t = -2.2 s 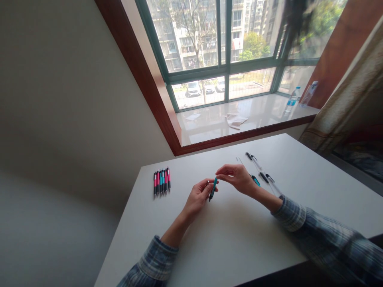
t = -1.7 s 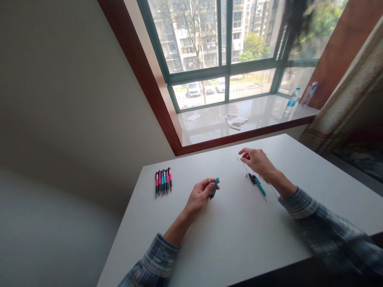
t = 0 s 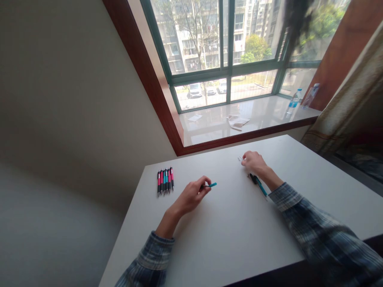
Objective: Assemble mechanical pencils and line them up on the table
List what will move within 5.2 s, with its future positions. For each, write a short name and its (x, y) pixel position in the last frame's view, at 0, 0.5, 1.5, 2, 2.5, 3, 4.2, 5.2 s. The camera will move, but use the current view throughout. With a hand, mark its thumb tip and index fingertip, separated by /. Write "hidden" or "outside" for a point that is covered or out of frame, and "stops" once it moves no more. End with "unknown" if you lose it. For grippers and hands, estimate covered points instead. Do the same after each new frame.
thin refill tube: hidden (242, 155) (217, 169) (215, 170) (215, 170) (218, 172) (221, 172) (220, 168)
left hand: (210, 189)/(211, 189) (207, 181)/(206, 186) (213, 182)/(213, 187) (213, 181)/(211, 187) (212, 182)/(211, 186) (214, 183)/(213, 189) stops
right hand: (243, 163)/(244, 160) (241, 159)/(240, 153) (216, 171)/(216, 169) (238, 157)/(237, 156) (239, 161)/(237, 162) (231, 162)/(228, 159) (229, 161)/(228, 155) (222, 165)/(221, 164)

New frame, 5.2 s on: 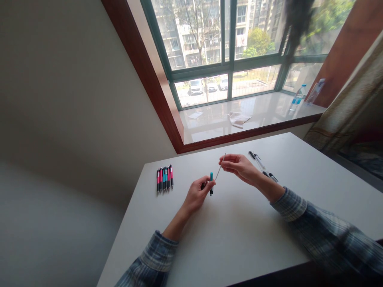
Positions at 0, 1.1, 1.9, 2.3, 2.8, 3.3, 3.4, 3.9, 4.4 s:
teal mechanical pencil barrel: (211, 183) (215, 185) (214, 185) (215, 181) (215, 192) (215, 199) (216, 200) (216, 200) (219, 189)
thin refill tube: (220, 167) (219, 169) (217, 169) (216, 166) (207, 174) (202, 182) (203, 182) (204, 182) (205, 177)
black pencil grip section: (203, 186) (206, 188) (205, 188) (204, 185) (196, 174) (193, 171) (193, 171) (196, 173) (196, 170)
left hand: (215, 182)/(215, 187) (219, 185)/(218, 191) (219, 185)/(218, 188) (217, 183)/(216, 183) (194, 169)/(195, 168) (188, 167)/(189, 164) (188, 167)/(190, 164) stops
right hand: (222, 164)/(221, 162) (218, 174)/(218, 172) (217, 177)/(215, 176) (216, 177)/(215, 176) (211, 187)/(210, 184) (209, 195)/(208, 192) (209, 195)/(208, 192) (209, 193)/(208, 192) (211, 184)/(210, 184)

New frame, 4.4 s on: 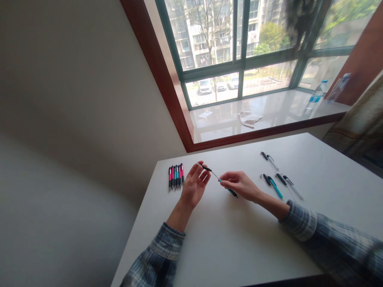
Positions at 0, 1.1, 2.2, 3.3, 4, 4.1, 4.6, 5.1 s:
teal mechanical pencil barrel: (228, 188) (228, 181) (222, 175) stops
black pencil grip section: (206, 168) (215, 173) (208, 170) stops
left hand: (201, 167)/(201, 163) (213, 174)/(215, 171) (205, 168)/(203, 166) stops
right hand: (221, 183)/(219, 183) (226, 175)/(224, 171) (224, 177)/(225, 181) (223, 180)/(225, 181) (226, 172)/(226, 183) (224, 177)/(224, 178) (225, 175)/(225, 186) (225, 177)/(225, 187)

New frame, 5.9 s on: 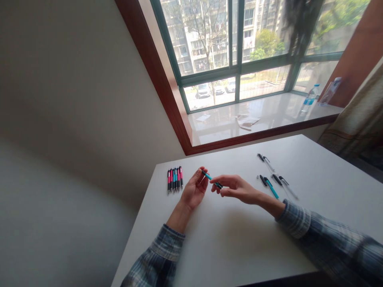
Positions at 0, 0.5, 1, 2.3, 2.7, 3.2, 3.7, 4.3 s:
teal mechanical pencil barrel: (214, 182) (215, 178) (224, 171) (192, 163) (187, 170) (181, 171) stops
black pencil grip section: (204, 174) (206, 175) (213, 178) hidden (187, 178) (185, 180) (184, 180) hidden
left hand: (199, 171)/(201, 168) (203, 172)/(205, 171) (218, 184)/(216, 179) (190, 174)/(193, 172) (189, 177)/(190, 175) (191, 177)/(188, 181) (186, 177)/(185, 180) (185, 175)/(184, 178)
right hand: (220, 192)/(210, 181) (223, 181)/(216, 181) (234, 160)/(227, 166) (226, 170)/(223, 172) (224, 172)/(222, 174) (223, 178)/(220, 177) (222, 179)/(220, 178) (226, 171)/(224, 171)

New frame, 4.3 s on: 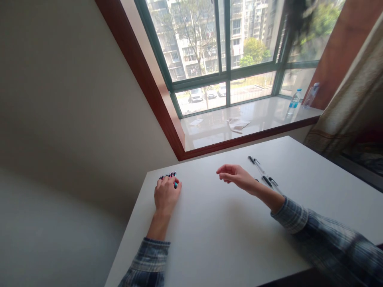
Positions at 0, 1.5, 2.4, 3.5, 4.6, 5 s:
black pencil grip section: hidden (253, 167) (254, 156) (243, 165) (244, 167) (247, 168)
left hand: (178, 183)/(177, 185) (213, 183)/(213, 184) (241, 167)/(239, 167) (241, 169)/(238, 168) (242, 169)/(239, 168) (244, 171)/(240, 171)
right hand: (219, 176)/(218, 176) (253, 177)/(246, 164) (252, 160)/(245, 154) (245, 165)/(243, 163) (246, 167)/(247, 168) (247, 164)/(253, 175)

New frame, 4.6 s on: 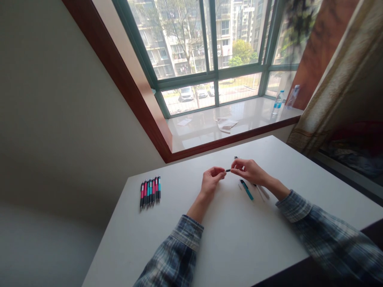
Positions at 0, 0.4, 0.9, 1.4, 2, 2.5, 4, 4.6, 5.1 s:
teal mechanical pencil barrel: (247, 190) (247, 190) (247, 190) (247, 190) (247, 190) (247, 189) (221, 185) (220, 186) (205, 180)
black pencil grip section: (229, 171) (231, 172) (228, 169) (223, 167) (213, 175) hidden (212, 191) (211, 191) (199, 186)
left hand: (227, 172)/(225, 171) (229, 174)/(226, 175) (227, 171)/(225, 171) (218, 165)/(217, 166) (218, 177)/(220, 177) (245, 189)/(250, 191) (222, 185)/(222, 186) (222, 185)/(222, 185) (208, 178)/(204, 179)
right hand: (231, 170)/(233, 171) (232, 167)/(238, 177) (231, 168)/(233, 174) (230, 167)/(232, 176) (238, 176)/(239, 178) (237, 163)/(239, 166) (227, 173)/(225, 170) (225, 178)/(221, 176) (217, 209)/(213, 209)

